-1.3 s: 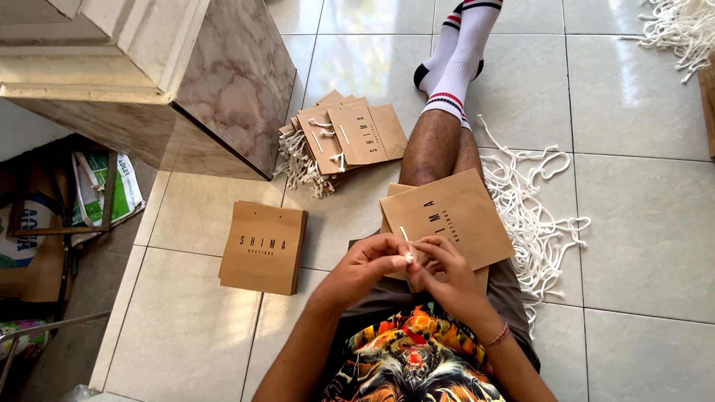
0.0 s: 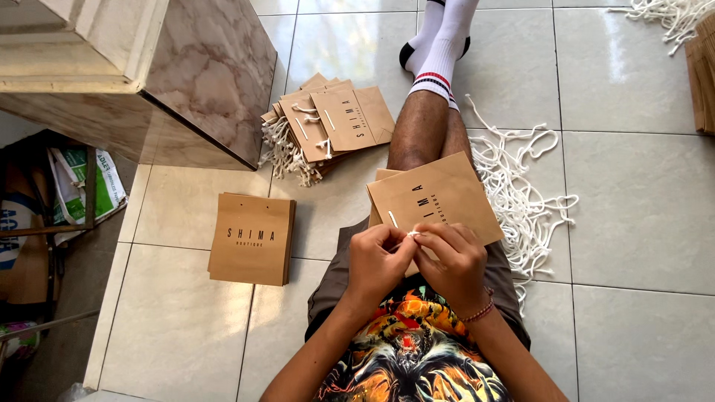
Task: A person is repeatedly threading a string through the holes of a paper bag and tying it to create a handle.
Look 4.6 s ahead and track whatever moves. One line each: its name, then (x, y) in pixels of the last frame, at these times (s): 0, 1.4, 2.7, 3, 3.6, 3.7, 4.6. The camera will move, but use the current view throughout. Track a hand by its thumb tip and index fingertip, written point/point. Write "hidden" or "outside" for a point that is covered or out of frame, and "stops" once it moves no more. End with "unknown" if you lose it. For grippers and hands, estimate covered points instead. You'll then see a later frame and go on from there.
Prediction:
brown SHIMA paper bag: (436, 205) (424, 215) (434, 233) stops
white handle string: (407, 232) (385, 227) (370, 212) (369, 214) (369, 214) (369, 214) hidden
white handle string: hidden hidden (451, 223) (478, 233) (452, 243) (451, 243) (464, 234)
left hand: (411, 237)/(410, 240) (388, 235)/(375, 226) (406, 234)/(411, 223) (418, 241)/(417, 229) (411, 244)/(403, 220) (410, 245)/(400, 222) (392, 228)/(379, 217)
right hand: (412, 235)/(410, 239) (478, 217)/(489, 197) (456, 225)/(449, 212) (417, 243)/(411, 241) (415, 248)/(413, 244) (411, 250)/(409, 246) (406, 217)/(407, 218)

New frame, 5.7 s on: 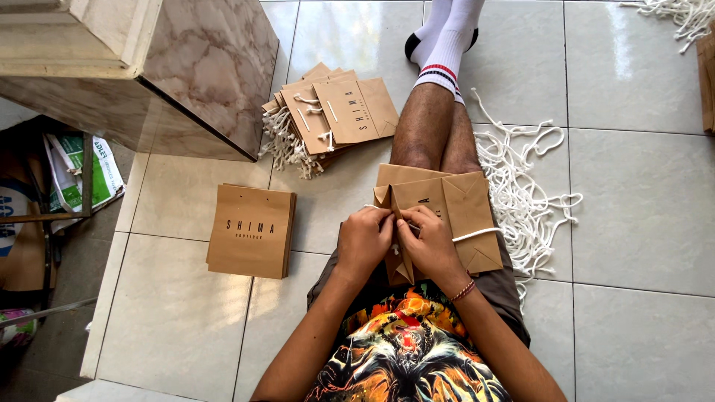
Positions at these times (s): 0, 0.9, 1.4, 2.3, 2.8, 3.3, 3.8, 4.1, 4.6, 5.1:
white handle string: (369, 207) (390, 236) (402, 253) hidden hidden hidden hidden hidden hidden (369, 207)
white handle string: (463, 236) (464, 241) (379, 212) (413, 210) (413, 211) (417, 216) (415, 218) (382, 217) (451, 213) (416, 214)
left hand: (393, 216)/(393, 213) (394, 229)/(386, 220) (356, 209)/(361, 211) (413, 218)/(412, 215) (409, 217)/(411, 216) (422, 223)/(419, 217) (417, 226)/(416, 221) (393, 226)/(385, 208) (388, 217)/(368, 192) (419, 241)/(418, 224)
right hand: (399, 220)/(393, 213) (404, 224)/(393, 216) (403, 225)/(396, 211) (416, 219)/(408, 212) (419, 214)/(415, 217) (428, 215)/(422, 217) (426, 215)/(421, 220) (396, 234)/(395, 226) (489, 214)/(487, 202) (417, 241)/(415, 233)

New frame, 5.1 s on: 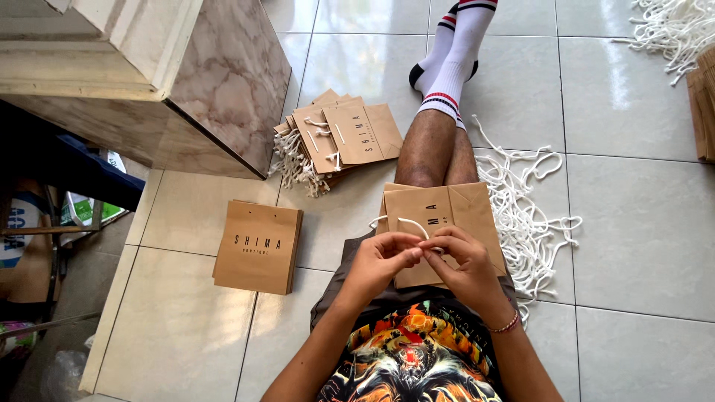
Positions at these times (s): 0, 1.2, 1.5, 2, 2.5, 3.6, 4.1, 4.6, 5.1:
white handle string: (420, 228) (422, 224) (424, 225) (424, 227) (424, 227) (412, 253) (422, 237) (423, 233) (430, 240)
left hand: (423, 253)/(422, 238) (393, 246)/(386, 237) (396, 252)/(396, 247) (402, 251)/(404, 247) (403, 253)/(395, 255) (417, 265)/(421, 254) (426, 249)/(425, 243) (424, 243)/(426, 241) (434, 251)/(431, 245)
right hand: (421, 253)/(420, 245) (411, 248)/(412, 249) (407, 248)/(408, 247) (413, 255)/(405, 251) (415, 257)/(407, 250) (422, 258)/(422, 246) (422, 253)/(420, 236) (430, 239)/(427, 236) (441, 243)/(436, 245)

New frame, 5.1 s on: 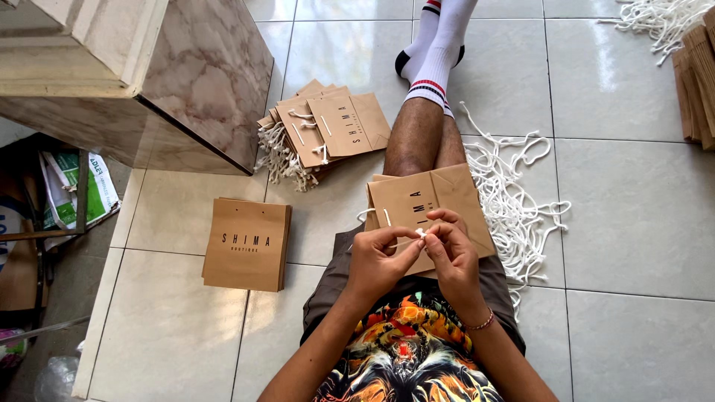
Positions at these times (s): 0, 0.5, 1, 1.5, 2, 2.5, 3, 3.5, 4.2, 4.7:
brown SHIMA paper bag: (431, 219) (430, 222) (435, 228) (439, 227) (439, 228) (443, 230) (441, 228) (334, 122) stops
white handle string: (364, 212) (365, 214) (367, 218) (368, 222) (365, 227) (363, 229) (369, 227) hidden hidden hidden
white handle string: (418, 233) (400, 227) (387, 254) (364, 207) (377, 219) (377, 221) (378, 203) (305, 135) stops
brown SHIMA paper bag: (382, 179) (382, 179) (382, 179) (382, 179) (382, 179) (382, 179) (382, 179) (382, 179) (430, 240) (438, 247)
white handle string: hidden hidden hidden hidden hidden hidden hidden hidden (520, 231) (433, 238)
left hand: (421, 245)/(419, 238) (407, 237)/(403, 230) (384, 224)/(384, 217) (355, 207)/(354, 207) (393, 251)/(387, 249) (394, 253)/(390, 252) (403, 258)/(389, 234) (313, 178)/(295, 170) (388, 237)/(384, 218) (398, 241)/(384, 215)
right hand: (429, 236)/(424, 238) (396, 240)/(399, 233) (400, 255)/(405, 244) (407, 254)/(394, 250) (399, 259)/(397, 253) (401, 262)/(404, 260) (402, 282)/(400, 278) (504, 218)/(507, 209) (521, 226)/(525, 218) (449, 249)/(448, 233)

